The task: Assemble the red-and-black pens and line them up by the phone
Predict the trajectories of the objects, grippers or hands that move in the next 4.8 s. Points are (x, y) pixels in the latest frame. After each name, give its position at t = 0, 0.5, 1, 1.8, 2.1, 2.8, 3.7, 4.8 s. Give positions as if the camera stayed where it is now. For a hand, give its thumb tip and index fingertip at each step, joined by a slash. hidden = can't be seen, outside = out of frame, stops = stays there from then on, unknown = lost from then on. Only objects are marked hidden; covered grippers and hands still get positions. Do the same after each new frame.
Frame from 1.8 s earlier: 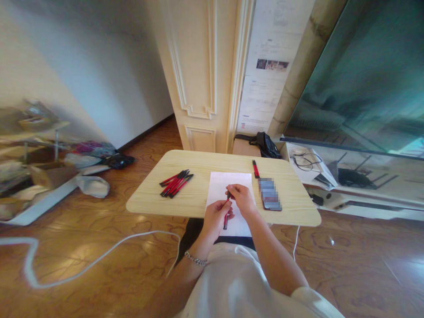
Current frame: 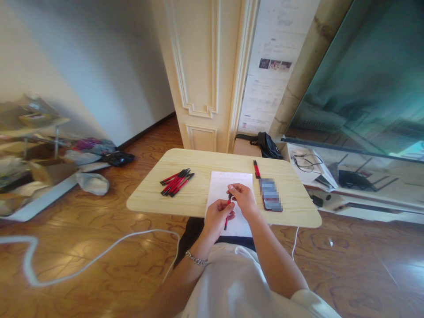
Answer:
red pen barrel: (227, 219) (228, 220) (227, 220) (226, 220) (226, 222) (220, 223) (217, 221) (222, 221)
black pen tip section: (230, 196) (230, 195) (230, 197) (229, 195) (230, 192) (231, 184) (223, 191) (225, 192)
left hand: (233, 204)/(232, 205) (233, 203)/(235, 206) (234, 205)/(232, 206) (231, 203)/(233, 203) (231, 204)/(234, 202) (225, 204)/(227, 202) (221, 202)/(223, 200) (227, 204)/(229, 201)
right hand: (230, 187)/(228, 189) (232, 188)/(227, 190) (229, 188)/(227, 190) (231, 188)/(226, 188) (230, 184)/(227, 185) (228, 176)/(228, 178) (223, 188)/(226, 189) (228, 185)/(228, 191)

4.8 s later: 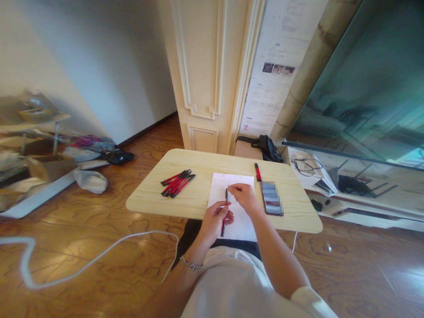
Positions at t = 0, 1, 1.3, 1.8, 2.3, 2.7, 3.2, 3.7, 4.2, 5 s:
red pen barrel: (223, 224) (221, 224) (222, 224) (225, 226) (226, 226) (226, 227) (225, 226) (226, 224) (231, 223) (235, 221)
thin pen ink refill: (227, 201) (223, 197) (224, 198) (229, 193) (233, 189) (237, 186) (236, 195) stops
left hand: (229, 207)/(230, 204) (226, 206)/(228, 204) (227, 205)/(228, 203) (231, 207)/(232, 205) (232, 208)/(234, 206) (232, 209)/(234, 207) (231, 207)/(232, 205) (231, 205)/(231, 208) (235, 206)/(235, 214) (238, 207)/(235, 217)
right hand: (230, 187)/(230, 194) (233, 195)/(235, 197) (234, 188)/(234, 195) (230, 200)/(228, 202) (231, 200)/(230, 202) (237, 184)/(236, 187) (237, 193)/(240, 198) (236, 191)/(241, 193) (233, 204)/(230, 207) (236, 208)/(233, 208)

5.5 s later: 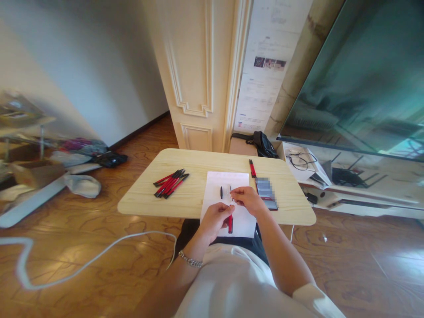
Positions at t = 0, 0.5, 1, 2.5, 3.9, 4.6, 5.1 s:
red pen barrel: (231, 222) (230, 221) (229, 220) (244, 195) (243, 195) (242, 192) (240, 188)
left hand: (234, 207)/(230, 214) (232, 207)/(231, 211) (232, 207)/(230, 209) (231, 202)/(229, 203) (234, 216)/(232, 220) (233, 214)/(232, 219) (231, 208)/(231, 208)
right hand: (232, 196)/(230, 195) (236, 190)/(236, 194) (238, 187)/(236, 189) (242, 191)/(244, 189) (247, 202)/(246, 205) (239, 189)/(244, 191) (241, 183)/(241, 188)

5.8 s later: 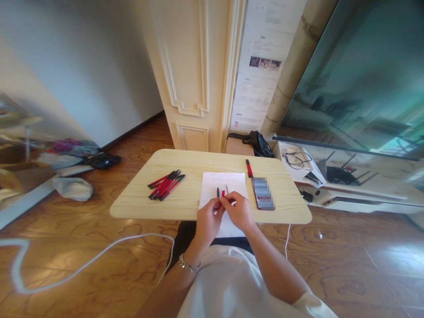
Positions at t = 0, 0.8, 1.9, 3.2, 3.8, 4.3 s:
right hand: (224, 199)/(223, 202) (233, 193)/(233, 193) (228, 191)/(225, 189) (230, 193)/(225, 189) (228, 189)/(232, 188) (230, 180)/(229, 180)

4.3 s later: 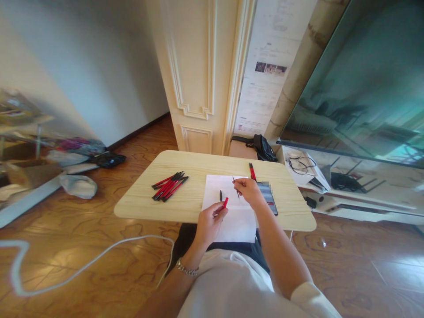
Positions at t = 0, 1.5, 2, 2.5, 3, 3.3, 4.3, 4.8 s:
thin pen ink refill: (236, 186) (228, 193) stops
right hand: (234, 184)/(232, 184) (228, 194)/(227, 196) (227, 198)/(226, 198) (227, 194)/(228, 196) (229, 190)/(228, 190) (233, 182)/(230, 181) (232, 181)/(230, 180) (230, 184)/(228, 183)

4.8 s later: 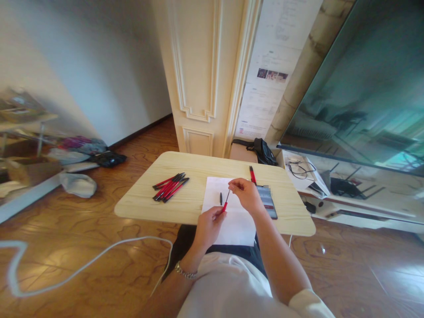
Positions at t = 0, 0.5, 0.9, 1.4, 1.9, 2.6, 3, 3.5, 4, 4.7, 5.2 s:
black pen tip section: (221, 198) (221, 198) (221, 198) (222, 197) (235, 180) (232, 183) (233, 183) (228, 190) stops
thin pen ink refill: (228, 195) (225, 197) (220, 192) (219, 193) (227, 195) (228, 196) (228, 196) hidden hidden hidden hidden
left hand: (226, 213)/(228, 211) (225, 212)/(227, 210) (221, 210)/(221, 205) (220, 211)/(221, 206) (226, 213)/(227, 208) (226, 214)/(227, 210) (226, 214)/(228, 209) (226, 213)/(228, 209) (226, 213)/(228, 210) stops
right hand: (231, 186)/(229, 185) (226, 193)/(224, 192) (223, 195)/(222, 193) (222, 194)/(224, 198) (237, 176)/(236, 175) (234, 180)/(233, 179) (234, 180)/(234, 179) (229, 188)/(229, 186) (227, 193)/(227, 192) (228, 195)/(228, 193) (225, 195)/(229, 199)

